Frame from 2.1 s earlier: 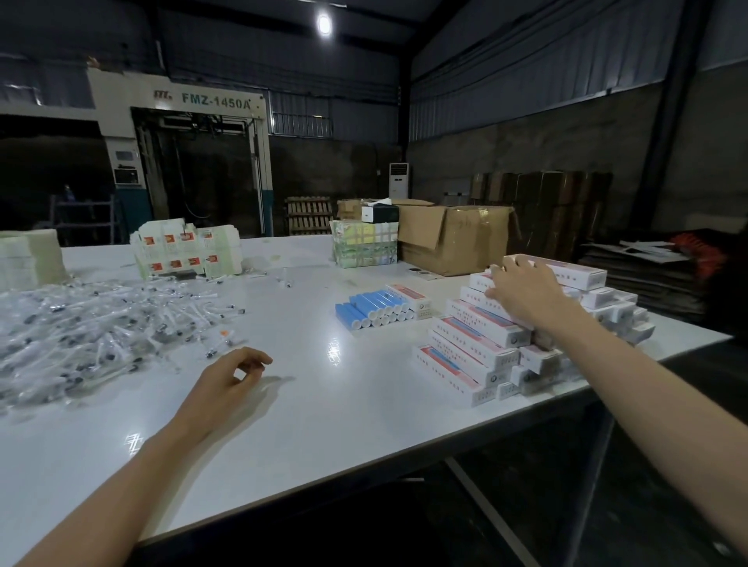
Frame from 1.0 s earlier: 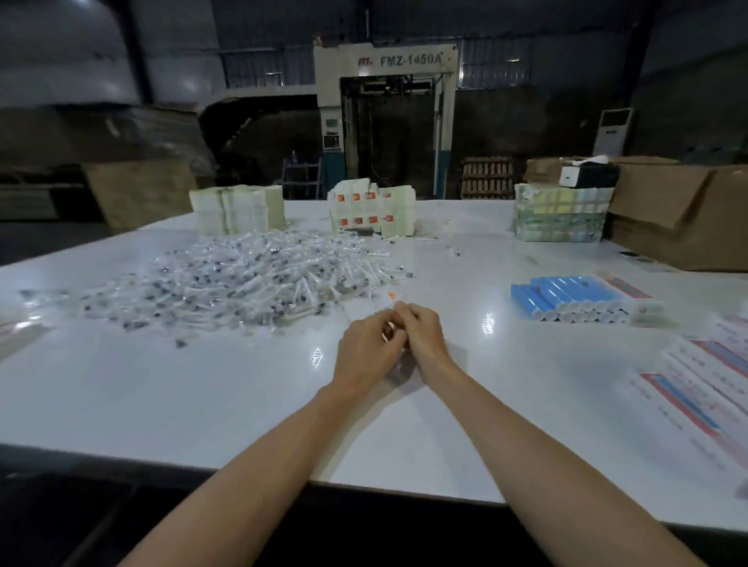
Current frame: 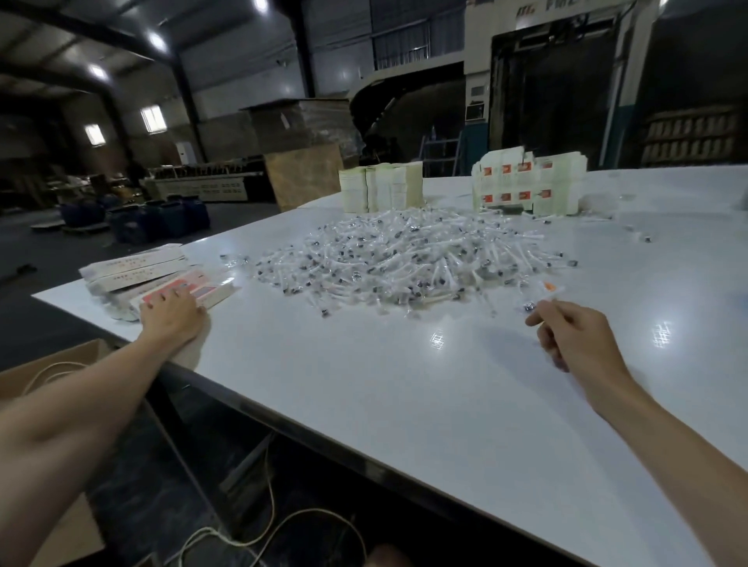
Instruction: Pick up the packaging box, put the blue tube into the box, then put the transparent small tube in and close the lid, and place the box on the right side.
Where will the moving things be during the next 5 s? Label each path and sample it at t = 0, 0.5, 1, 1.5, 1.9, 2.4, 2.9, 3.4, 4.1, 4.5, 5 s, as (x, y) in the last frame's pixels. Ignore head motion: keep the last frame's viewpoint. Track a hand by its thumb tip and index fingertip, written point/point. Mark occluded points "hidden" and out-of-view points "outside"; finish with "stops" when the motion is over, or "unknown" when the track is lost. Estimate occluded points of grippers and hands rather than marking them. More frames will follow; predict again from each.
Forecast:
white printed packaging box: (183, 292) (257, 304) (584, 318) (580, 314) (592, 323) (584, 322) (586, 334) (581, 336) (527, 322) (432, 263) (414, 254)
blue tube: outside outside outside outside outside outside (700, 299) (650, 209) hidden hidden hidden
left hand: (197, 309)/(179, 294) (260, 302)/(251, 299) (451, 255)/(475, 285) (556, 290)/(567, 293) (569, 309)/(577, 309) (569, 309)/(567, 294) (588, 312)/(581, 301) (593, 314)/(583, 297) (556, 299)/(556, 298) (456, 277)/(454, 276) (440, 274)/(439, 276)
right hand: (541, 304)/(531, 327) (539, 308)/(528, 331) (547, 310)/(536, 332) (667, 296)/(658, 299) outside outside (687, 288)/(713, 311) (636, 196)/(697, 164) (599, 238)/(589, 237) (540, 274)/(524, 262) (544, 307)/(540, 305)

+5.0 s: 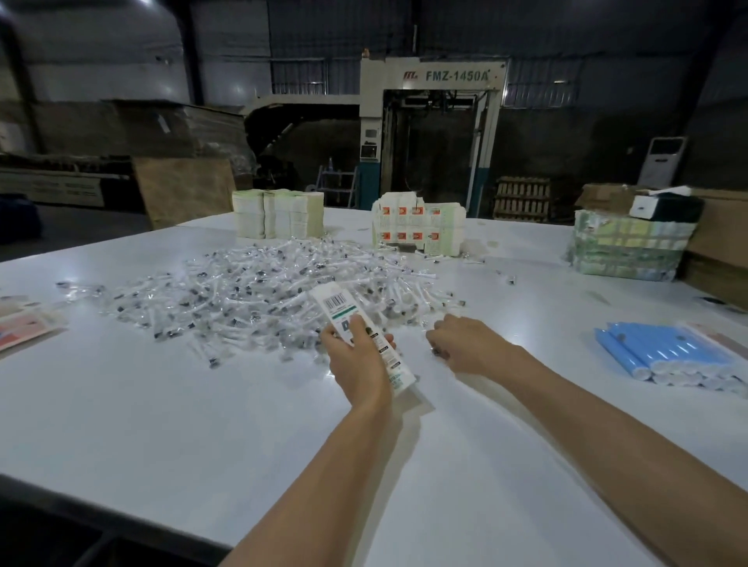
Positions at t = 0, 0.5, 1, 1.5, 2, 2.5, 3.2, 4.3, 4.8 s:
white printed packaging box: (363, 340) (456, 364) (483, 377) (482, 379) (494, 385) (488, 410) (495, 417) (498, 428) (489, 411)
small transparent tube: (431, 332) (499, 262) (494, 280) hidden hidden hidden hidden hidden hidden
left hand: (352, 318)/(350, 321) (462, 338)/(449, 321) (495, 356)/(481, 329) (494, 357)/(480, 332) (504, 356)/(478, 292) (505, 376)/(490, 332) (515, 382)/(490, 334) (523, 389)/(505, 330) (506, 369)/(486, 321)
right hand: (445, 347)/(441, 346) (503, 251)/(520, 232) (493, 279)/(500, 261) (517, 300)/(516, 276) (503, 332)/(509, 302) (517, 330)/(505, 335) (527, 327)/(507, 332) (524, 346)/(514, 350) (510, 338)/(504, 322)

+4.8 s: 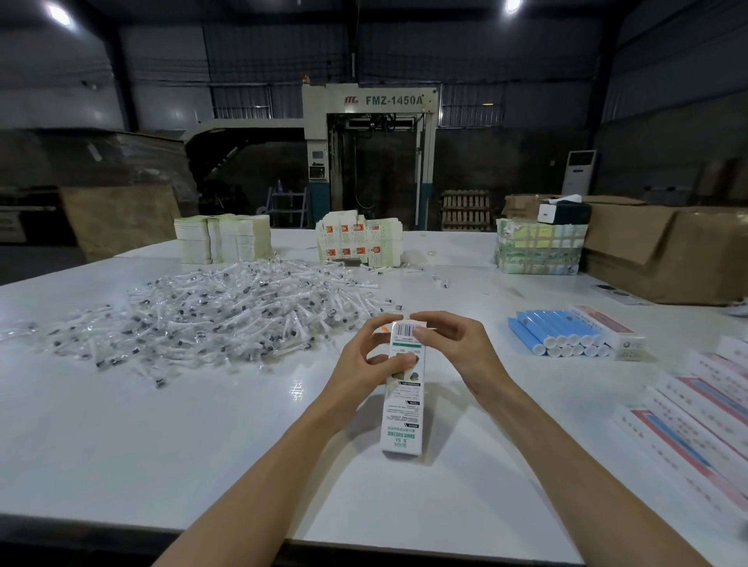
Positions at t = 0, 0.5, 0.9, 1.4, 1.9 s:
white printed packaging box: (404, 388) (406, 392) (409, 381) (430, 378) (679, 273)
left hand: (414, 352)/(399, 316) (416, 356)/(402, 323) (413, 348)/(393, 319) (420, 350)/(395, 319) (415, 383)/(430, 372)
right hand: (416, 327)/(412, 315) (418, 331)/(411, 324) (419, 323)/(417, 309) (426, 337)/(407, 345) (672, 266)/(680, 259)

